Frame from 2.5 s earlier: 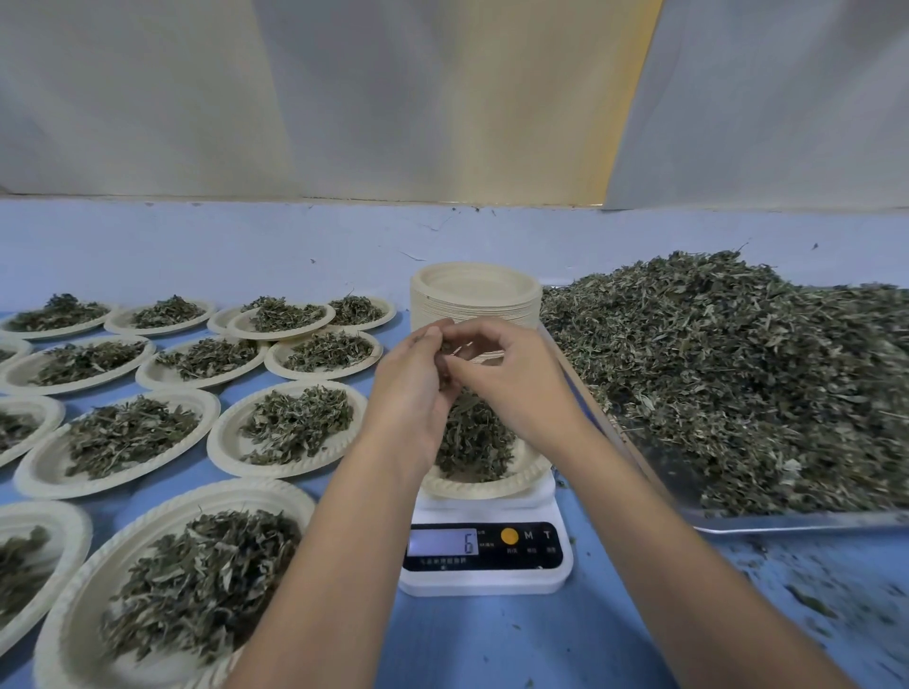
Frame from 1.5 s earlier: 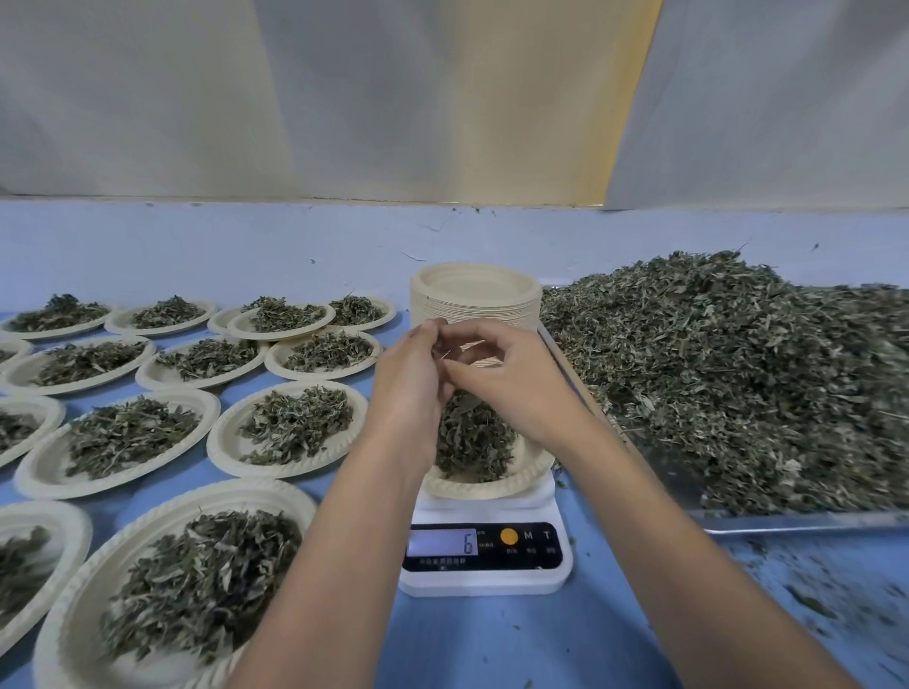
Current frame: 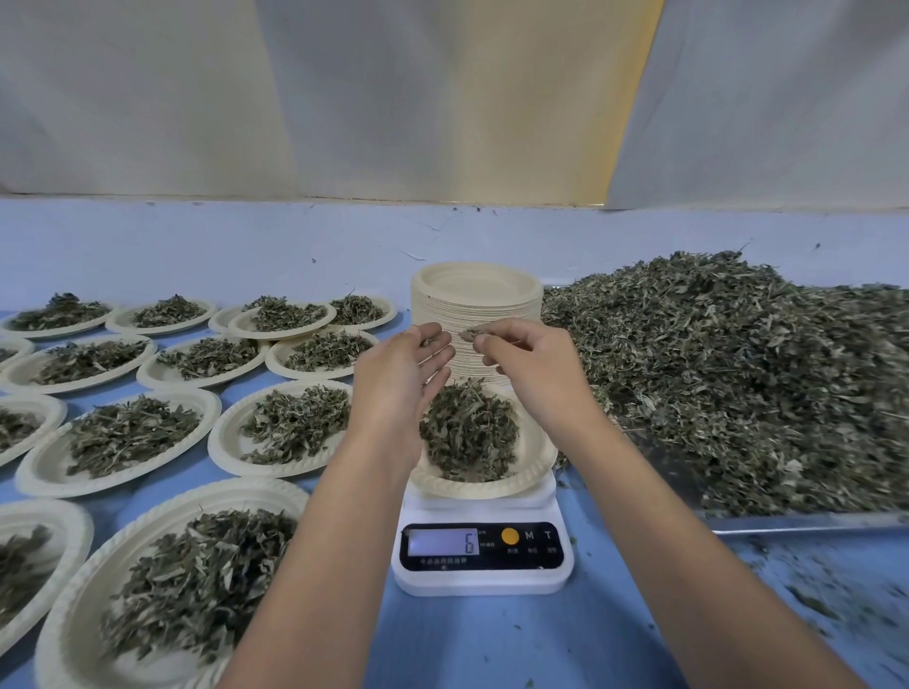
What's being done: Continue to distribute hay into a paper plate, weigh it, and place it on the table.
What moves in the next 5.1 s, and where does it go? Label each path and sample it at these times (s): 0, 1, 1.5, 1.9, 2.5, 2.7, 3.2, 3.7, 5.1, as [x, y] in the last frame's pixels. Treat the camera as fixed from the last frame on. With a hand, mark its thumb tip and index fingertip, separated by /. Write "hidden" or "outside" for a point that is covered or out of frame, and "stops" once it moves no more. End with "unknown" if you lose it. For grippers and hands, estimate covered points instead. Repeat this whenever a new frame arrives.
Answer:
paper plate with hay: [476, 442] [476, 442] [476, 442] [476, 442] [476, 442] [476, 442] [476, 442] [469, 439] [229, 375]
small pinch of hay: [467, 335] [453, 345] [536, 347] [680, 389] [659, 390] hidden hidden hidden hidden
left hand: [419, 330]/[444, 325] [445, 329]/[472, 326] [518, 326]/[543, 322] [687, 412]/[699, 371] [662, 408]/[655, 373] [648, 394]/[637, 354] [452, 345]/[455, 312] [382, 399]/[378, 374] [143, 348]/[154, 355]
right hand: [472, 334]/[465, 335] [452, 350]/[456, 332] [563, 331]/[539, 323] [691, 397]/[666, 385] [670, 392]/[650, 377] [657, 395]/[654, 367] [564, 368]/[552, 347] [537, 384]/[522, 366] [294, 350]/[300, 359]

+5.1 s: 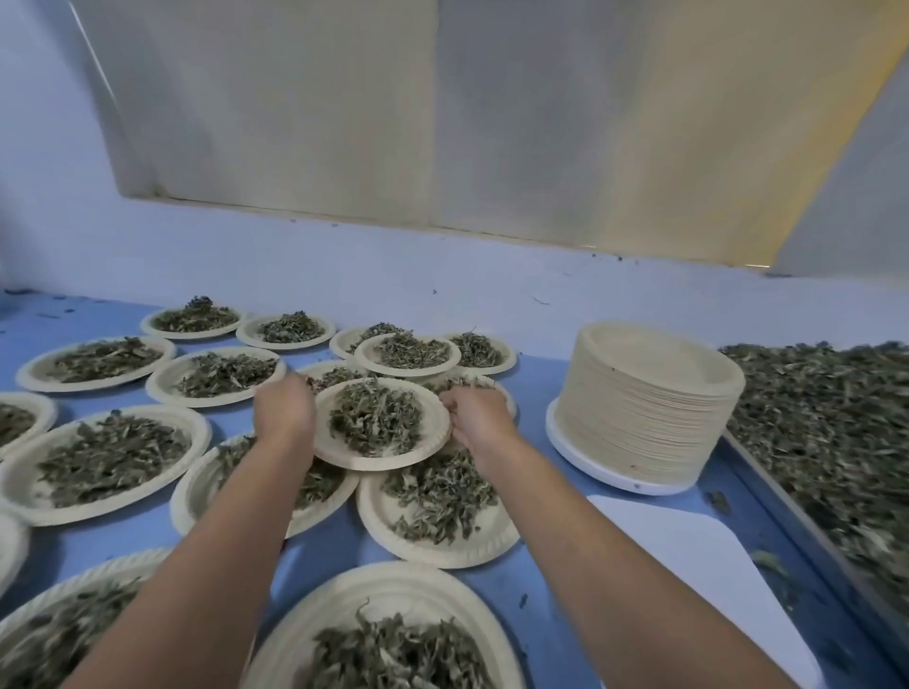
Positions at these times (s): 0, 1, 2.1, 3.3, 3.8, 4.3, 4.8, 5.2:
paper plate: [660, 359] [663, 357] [661, 336] [723, 581] [746, 603] stops
left hand: [294, 378]/[296, 383] [572, 390]/[589, 391] [586, 351]/[611, 366] [550, 490]/[572, 536] [562, 481]/[564, 537] [858, 513]/[882, 545] [869, 534]/outside [816, 507]/[891, 534]
right hand: [444, 403]/[441, 410] [655, 355]/[640, 339] [673, 399]/[652, 372] [790, 529]/[833, 559] [803, 505]/[773, 516] [894, 578]/outside [849, 527]/[855, 487] [801, 524]/[791, 499]

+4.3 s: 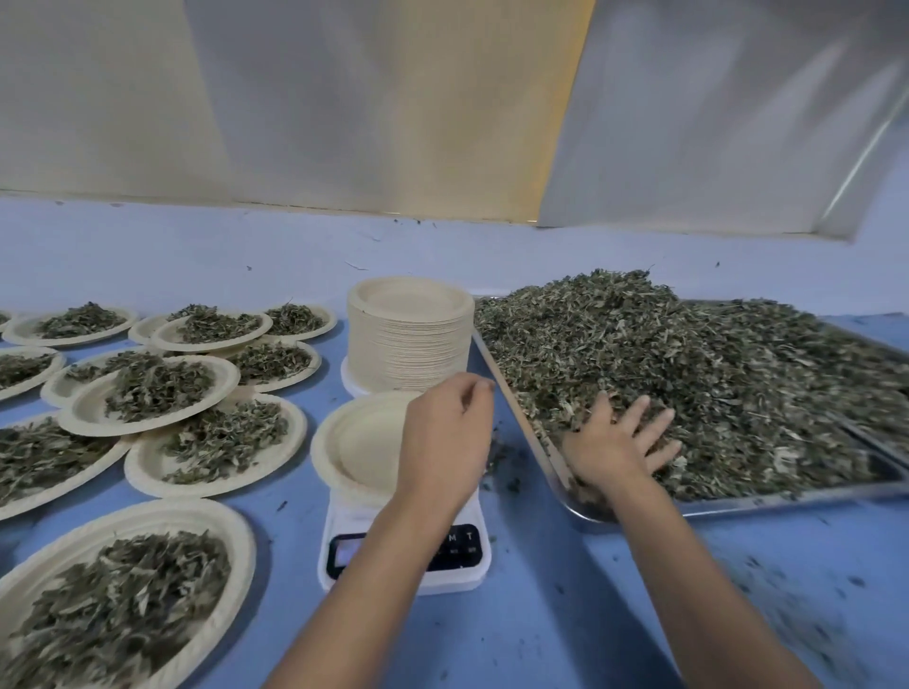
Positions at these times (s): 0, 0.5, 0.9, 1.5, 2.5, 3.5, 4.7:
handful of hay: hidden hidden hidden [564, 376] [398, 411] [393, 397] [415, 371]
left hand: [479, 378]/[499, 398] [490, 391]/[520, 400] [460, 381]/[492, 386] [400, 363]/[434, 363] [332, 347]/[337, 336] [323, 361]/[330, 351] [334, 367]/[343, 354]
right hand: [563, 428]/[607, 393] [545, 402]/[556, 374] [525, 409]/[527, 394] [574, 344]/[568, 347] [395, 395]/[376, 387] [414, 372]/[377, 365] [409, 363]/[402, 346]

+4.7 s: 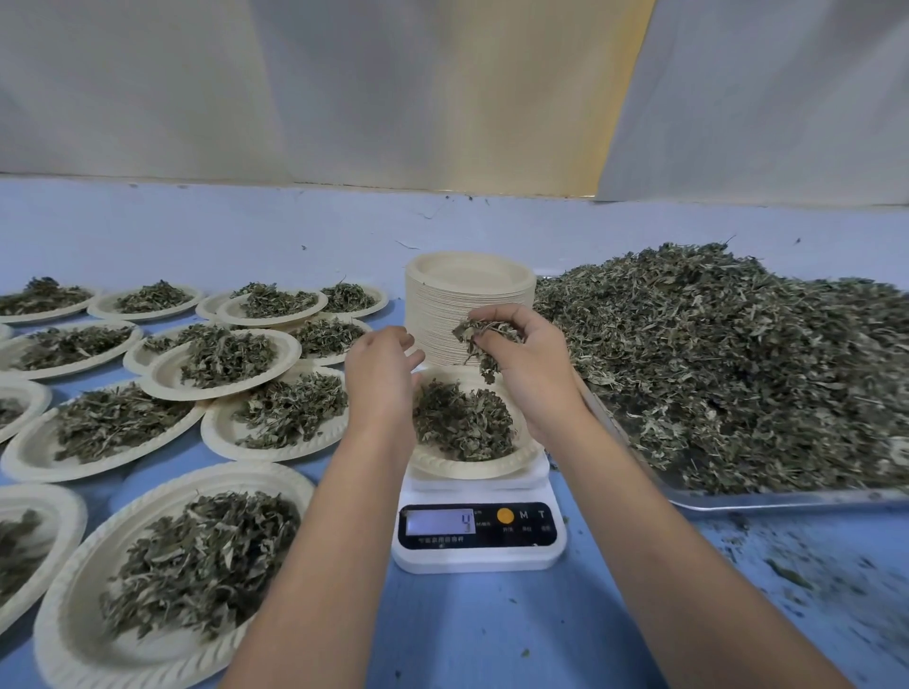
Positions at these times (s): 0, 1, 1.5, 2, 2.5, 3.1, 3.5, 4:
handful of hay: [481, 342] [473, 350] [464, 346] [474, 423] stops
left hand: [400, 336]/[407, 324] [400, 341]/[407, 329] [400, 340]/[406, 329] [399, 342]/[408, 330] [396, 343]/[408, 331] [396, 341]/[406, 330] [401, 340]/[413, 330] [489, 347]/[513, 340]
right hand: [475, 334]/[470, 315] [469, 336]/[464, 317] [460, 333]/[458, 315] [467, 333]/[462, 315] [467, 329]/[461, 314] [465, 327]/[454, 318] [458, 340]/[448, 327] [585, 355]/[575, 336]

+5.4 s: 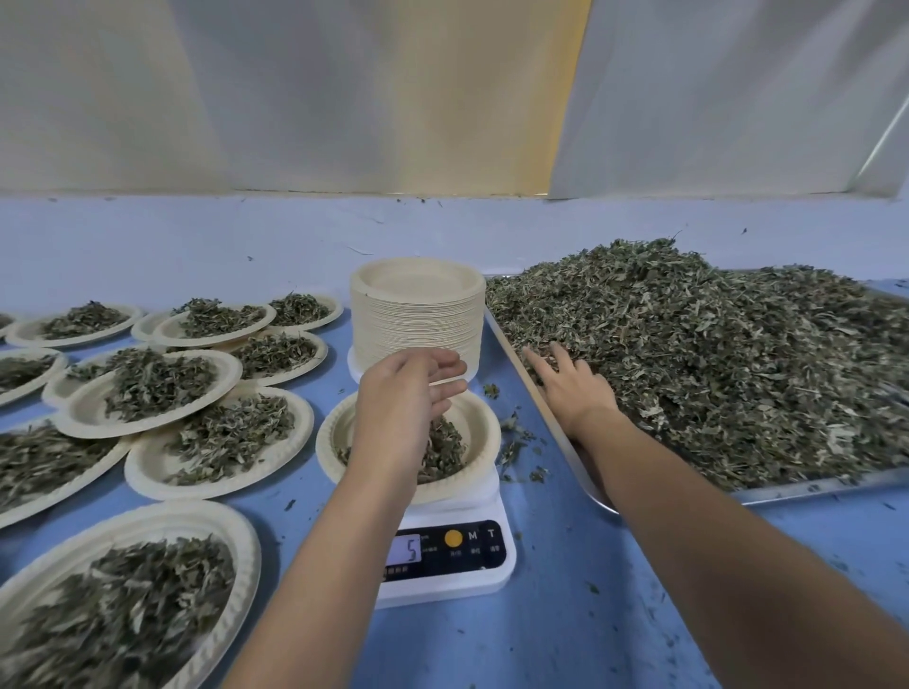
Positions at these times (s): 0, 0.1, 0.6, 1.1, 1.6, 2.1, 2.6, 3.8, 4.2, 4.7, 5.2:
handful of hay: hidden hidden [551, 376] [479, 302] [389, 359] [412, 344] [419, 349] [420, 334] [416, 335] [416, 348] [384, 340]
left hand: [424, 364]/[458, 354] [424, 364]/[458, 354] [419, 358]/[456, 352] [375, 336]/[386, 330] [361, 342]/[384, 333] [359, 355]/[377, 347] [338, 353]/[354, 340] [407, 336]/[429, 327] [420, 352]/[431, 329] [405, 362]/[401, 351] [372, 347]/[372, 334]
right hand: [533, 384]/[527, 344] [534, 394]/[527, 356] [557, 372]/[557, 369] [484, 275]/[471, 280] [368, 365]/[364, 332] [404, 314]/[402, 312] [417, 326]/[410, 312] [424, 303]/[419, 287] [414, 314]/[406, 299] [437, 307]/[433, 295] [424, 323]/[421, 320]

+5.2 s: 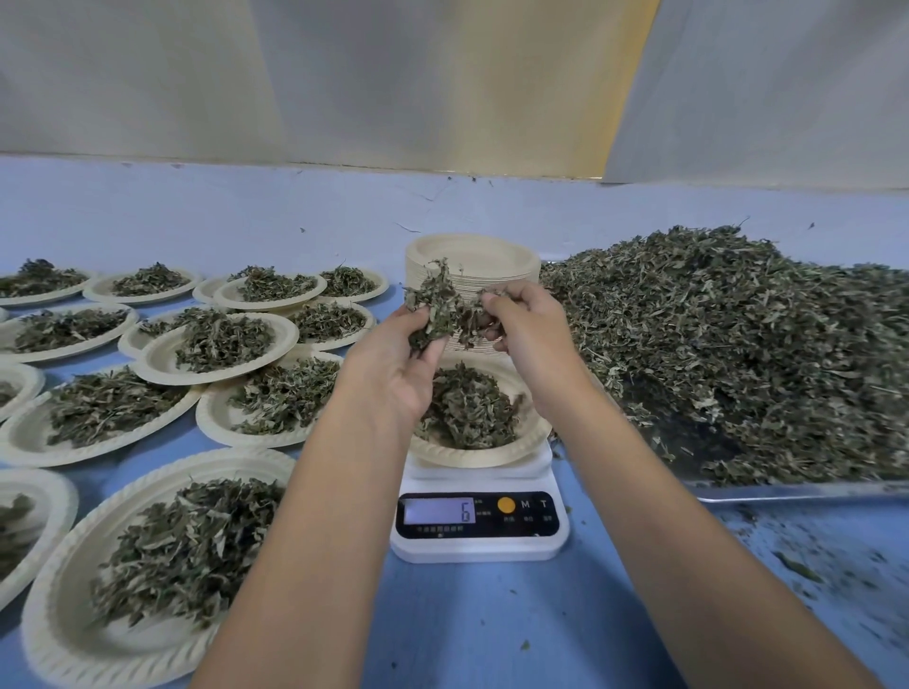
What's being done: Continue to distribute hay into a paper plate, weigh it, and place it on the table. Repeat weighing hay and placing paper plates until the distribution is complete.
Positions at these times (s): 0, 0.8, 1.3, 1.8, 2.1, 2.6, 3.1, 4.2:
handful of hay: [445, 308] [436, 312] [428, 309] [430, 309] [466, 311] [612, 328] hidden hidden
left hand: [434, 313]/[433, 302] [427, 316]/[427, 311] [423, 315]/[424, 307] [427, 315]/[429, 307] [464, 319]/[468, 304] [615, 337]/[627, 333] [684, 334]/[715, 378] [504, 303]/[513, 277]
right hand: [484, 294]/[481, 292] [478, 303]/[460, 313] [480, 314]/[465, 299] [464, 300]/[460, 286] [479, 277]/[456, 279] [621, 320]/[603, 309] [682, 349]/[670, 359] [562, 333]/[544, 313]

